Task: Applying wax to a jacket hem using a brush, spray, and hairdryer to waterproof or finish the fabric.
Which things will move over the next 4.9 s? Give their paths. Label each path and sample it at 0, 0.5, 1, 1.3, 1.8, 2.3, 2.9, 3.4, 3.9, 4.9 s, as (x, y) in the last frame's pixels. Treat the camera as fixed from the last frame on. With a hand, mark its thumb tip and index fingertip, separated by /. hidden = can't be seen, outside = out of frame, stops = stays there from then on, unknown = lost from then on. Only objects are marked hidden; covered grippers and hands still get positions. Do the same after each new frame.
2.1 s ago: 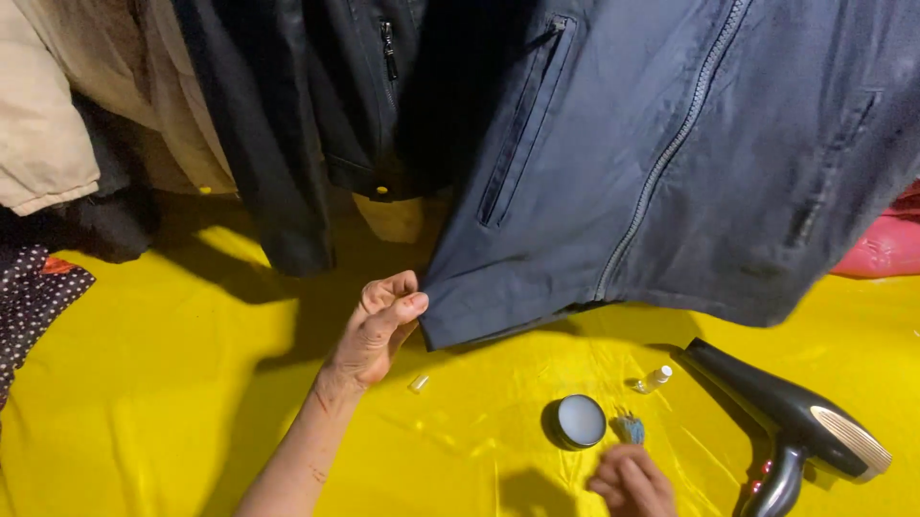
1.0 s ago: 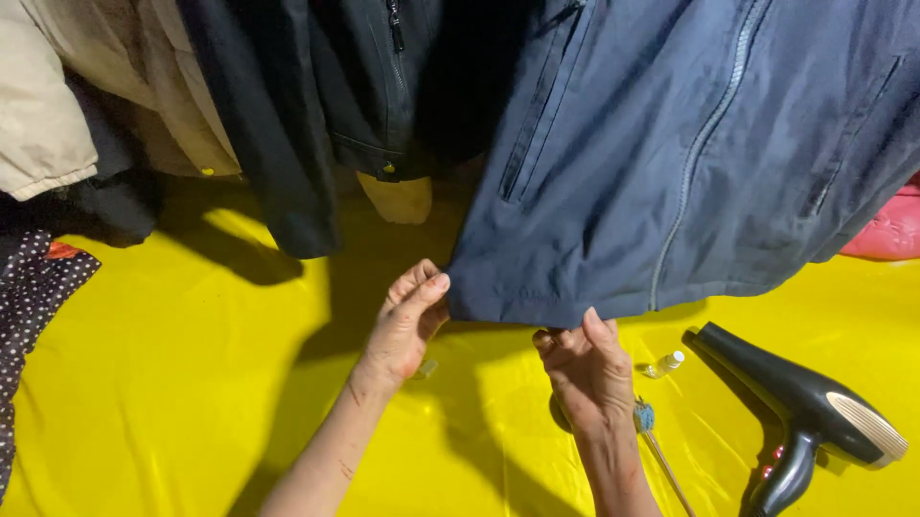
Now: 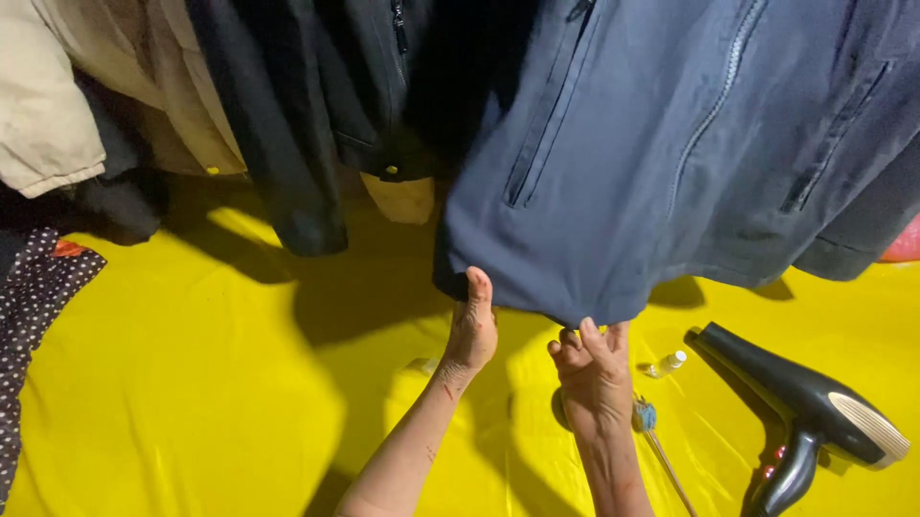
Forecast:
navy blue zip jacket: (683, 151) (663, 160) (669, 162) (653, 148) (671, 147) (685, 134) (691, 141) (682, 137) (656, 133) (620, 139)
small clear spray bottle: (670, 363) (670, 363) (670, 363) (670, 363) (670, 363) (675, 365) (655, 297) (658, 291) (615, 275) (547, 253)
left hand: (476, 273)/(484, 260) (472, 304)/(435, 271) (477, 303)/(472, 268) (472, 305)/(456, 277) (419, 272)/(493, 238) (468, 267)/(472, 246) (517, 313)/(505, 276) (538, 312)/(515, 277) (514, 298)/(500, 273) (493, 303)/(481, 279)
right hand: (580, 324)/(612, 297) (577, 329)/(600, 319) (568, 325)/(580, 324) (639, 401)/(636, 387) (654, 376)/(687, 363) (659, 376)/(661, 363) (679, 335)/(688, 273) (699, 317)/(676, 265) (643, 311)/(671, 282) (585, 266)/(604, 244)

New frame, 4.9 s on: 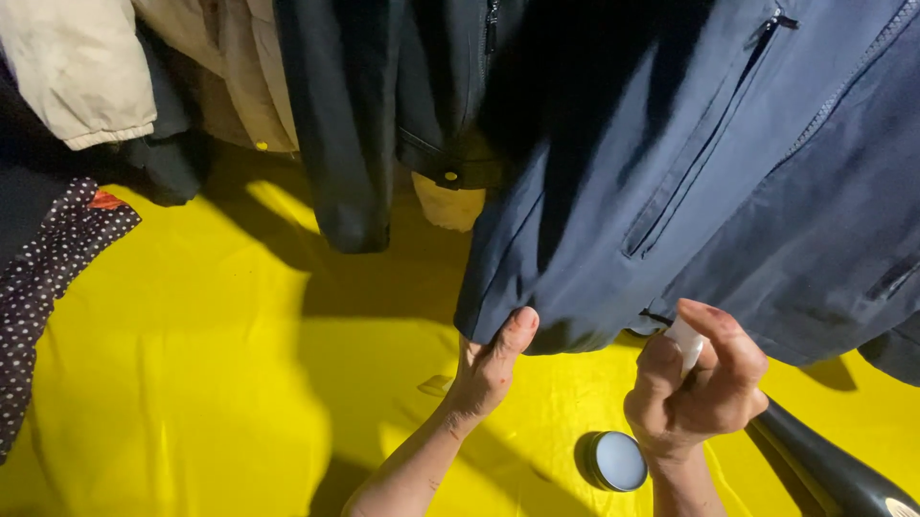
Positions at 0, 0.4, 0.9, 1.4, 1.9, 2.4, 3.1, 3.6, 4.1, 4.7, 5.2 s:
navy blue zip jacket: (719, 187) (726, 185) (731, 190) (729, 190) (728, 180) (724, 172) (744, 173) (736, 174) (738, 175) (735, 180) (747, 181)
small clear spray bottle: (681, 349) (656, 344) (684, 338) (671, 365) (621, 381) (650, 413) (634, 337) (658, 353) (667, 352) (626, 363) (719, 382)
left hand: (538, 338)/(530, 311) (538, 334)/(532, 319) (507, 334)/(505, 298) (505, 339)/(491, 324) (512, 338)/(506, 306) (458, 305)/(513, 260) (490, 326)/(516, 300) (476, 315)/(523, 277) (467, 312)/(520, 275) (510, 334)/(502, 293) (508, 335)/(484, 311)
right hand: (670, 333)/(696, 312) (652, 333)/(671, 307) (673, 334)/(690, 307) (664, 361)/(689, 328) (613, 384)/(620, 353) (646, 413)/(668, 387) (636, 337)/(640, 302) (660, 351)/(674, 314) (670, 349)/(671, 318) (626, 359)/(644, 332) (702, 377)/(706, 370)

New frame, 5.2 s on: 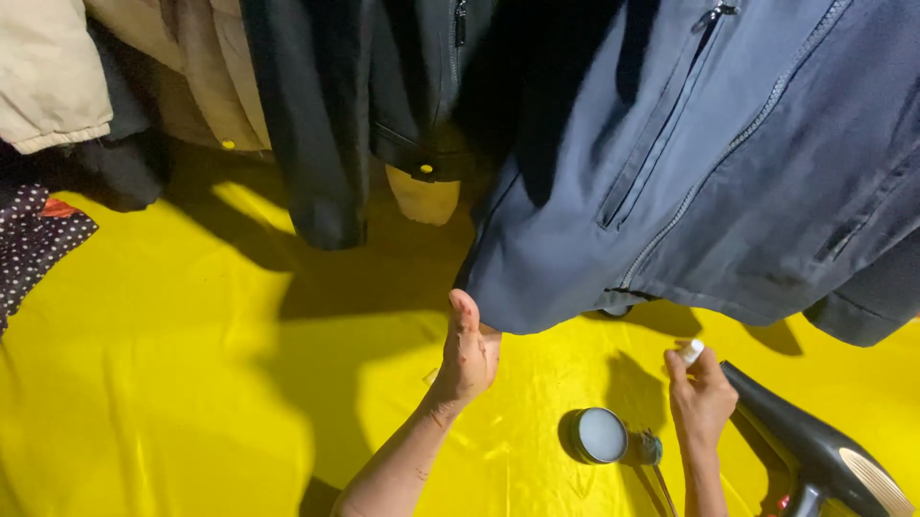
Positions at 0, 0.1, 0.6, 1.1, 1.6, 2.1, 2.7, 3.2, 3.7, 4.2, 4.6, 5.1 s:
navy blue zip jacket: (704, 165) (708, 165) (708, 162) (713, 166) (705, 173) (701, 170) (705, 183) (698, 180) (701, 173) (707, 180) (723, 180) (723, 174)
small clear spray bottle: (689, 356) (678, 373) stops
cloth-tipped wooden stick brush: (657, 468) (657, 468) (657, 468) (660, 466) (645, 446) (629, 449) (686, 402) (658, 380) (640, 431) (627, 446) (672, 426) (653, 265)
left hand: (489, 326)/(465, 303) (490, 327)/(467, 303) (497, 321)/(486, 282) (506, 321)/(473, 287) (484, 299)/(499, 265) (481, 293)/(486, 253) (493, 301)/(492, 260) (492, 301)/(491, 263) (493, 319)/(479, 292) (511, 314)/(501, 268) (550, 347)/(529, 289) (498, 335)/(502, 315)
right hand: (672, 353)/(676, 346) (666, 371)/(668, 366) (700, 426)/(732, 413) (652, 476)/(659, 475) (639, 478)/(641, 456) (633, 479)/(632, 465) (647, 436)/(650, 426) (646, 425)/(656, 389) (645, 468)/(642, 448) (636, 482)/(628, 464) (656, 465)/(647, 450) (604, 309)/(612, 307)

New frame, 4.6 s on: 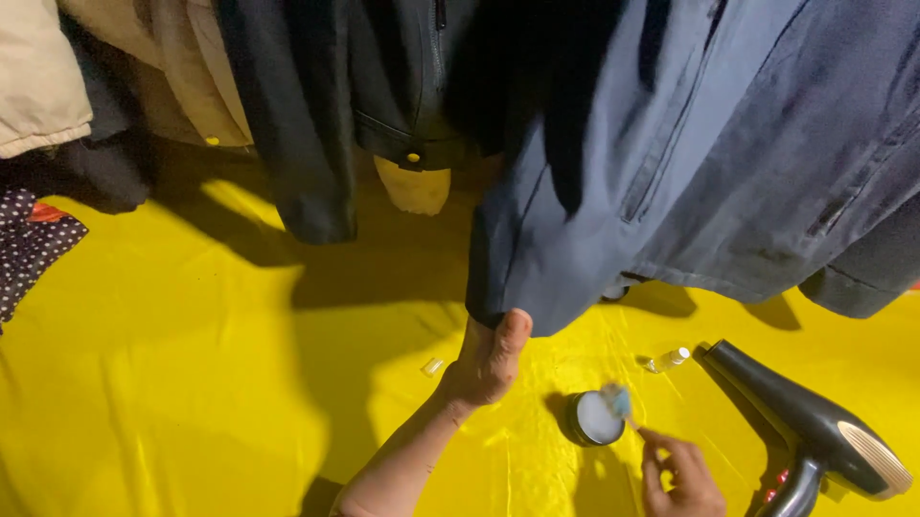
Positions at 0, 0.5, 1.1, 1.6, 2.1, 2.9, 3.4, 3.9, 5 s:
navy blue zip jacket: (704, 158) (710, 151) (699, 142) (698, 143) (687, 153) (679, 149) (680, 150) (693, 149) (791, 145)
cloth-tipped wooden stick brush: (630, 419) (599, 249) (569, 274) (567, 273) (554, 280) (551, 313) (564, 314) (653, 323) (595, 369)
left hand: (537, 335)/(514, 277) (487, 325)/(489, 304) (462, 292)/(521, 258) (464, 289)/(515, 251) (469, 288)/(520, 251) (529, 304)/(505, 267) (546, 316)/(532, 273) (497, 253)/(527, 241) (615, 361)/(617, 363)
right hand: (649, 447)/(639, 432) (588, 295)/(596, 292) (568, 317)/(566, 304) (565, 318)/(565, 317) (557, 326)/(556, 338) (547, 352)/(570, 319) (566, 351)/(582, 314) (635, 364)/(655, 313) (599, 396)/(613, 386)

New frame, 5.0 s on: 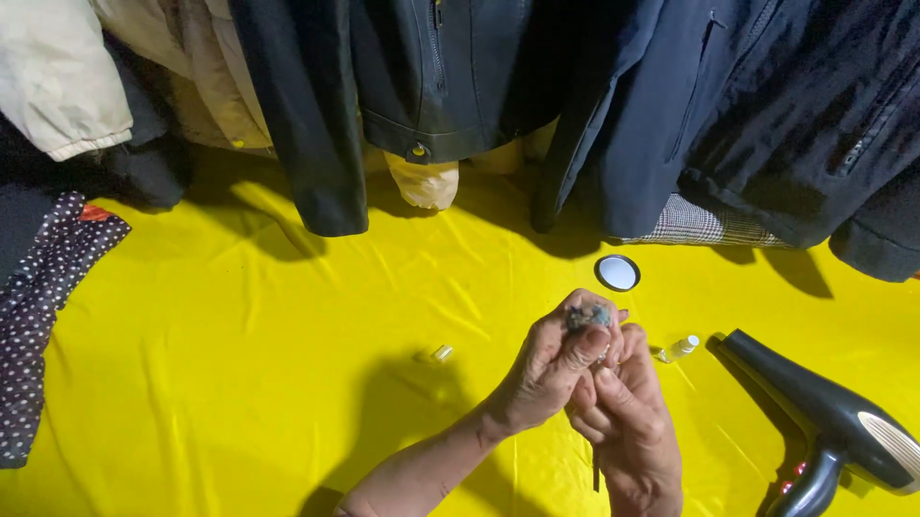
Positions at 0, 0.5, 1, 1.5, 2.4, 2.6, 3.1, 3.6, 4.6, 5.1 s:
navy blue zip jacket: (733, 122) (733, 122) (733, 122) (774, 90) (736, 140) (724, 142) (699, 150) (750, 191) hidden hidden
cloth-tipped wooden stick brush: (592, 345) (681, 346) (698, 368) (695, 377) (701, 320) (677, 258) (674, 234) (801, 318) (560, 291) (572, 276)
left hand: (605, 331)/(610, 335) (550, 221)/(538, 192) (583, 197)/(579, 202) (548, 153)/(541, 154) (452, 136)/(456, 131) (439, 128)/(446, 120) (508, 133)/(457, 106) (530, 175)/(495, 198) (511, 176)/(516, 200) (500, 166)/(505, 183)
right hand: (595, 370)/(610, 361) (660, 386)/(652, 371) (683, 416)/(668, 404) (677, 421)/(665, 410) (662, 351)/(657, 350) (642, 290)/(634, 289) (652, 262)/(649, 249) (739, 342)/(736, 328) (593, 330)/(586, 328) (581, 324)/(576, 329)

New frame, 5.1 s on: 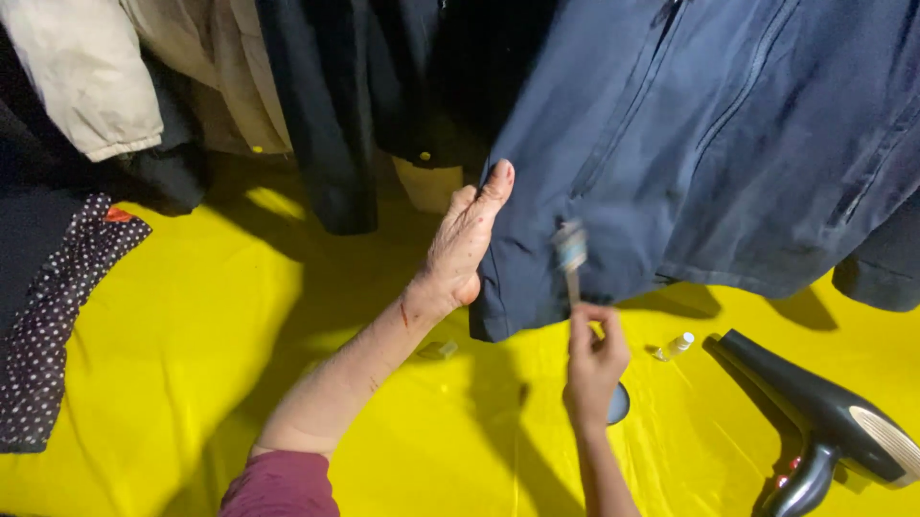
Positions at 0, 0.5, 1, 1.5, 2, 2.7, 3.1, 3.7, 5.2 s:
navy blue zip jacket: (697, 158) (685, 158) (680, 165) (673, 153) (674, 150) (674, 147) (668, 151) (676, 148) (679, 152)
cloth-tipped wooden stick brush: (572, 273) (595, 276) (588, 247) (625, 235) (570, 252) (597, 250) (672, 236) (598, 279) (613, 254)
left hand: (503, 163)/(508, 182) (497, 158)/(501, 178) (501, 161)/(494, 191) (492, 161)/(492, 189) (460, 167)/(463, 158) (535, 184)/(524, 188) (517, 169)/(509, 178) (512, 177)/(517, 178) (532, 218)/(507, 211)
right hand: (581, 318)/(576, 323) (594, 321)/(592, 323) (586, 298)/(585, 288) (609, 287)/(607, 279) (579, 290)/(576, 298) (591, 298)/(600, 294) (642, 289)/(650, 286) (580, 334)/(577, 334) (581, 309)/(574, 308)

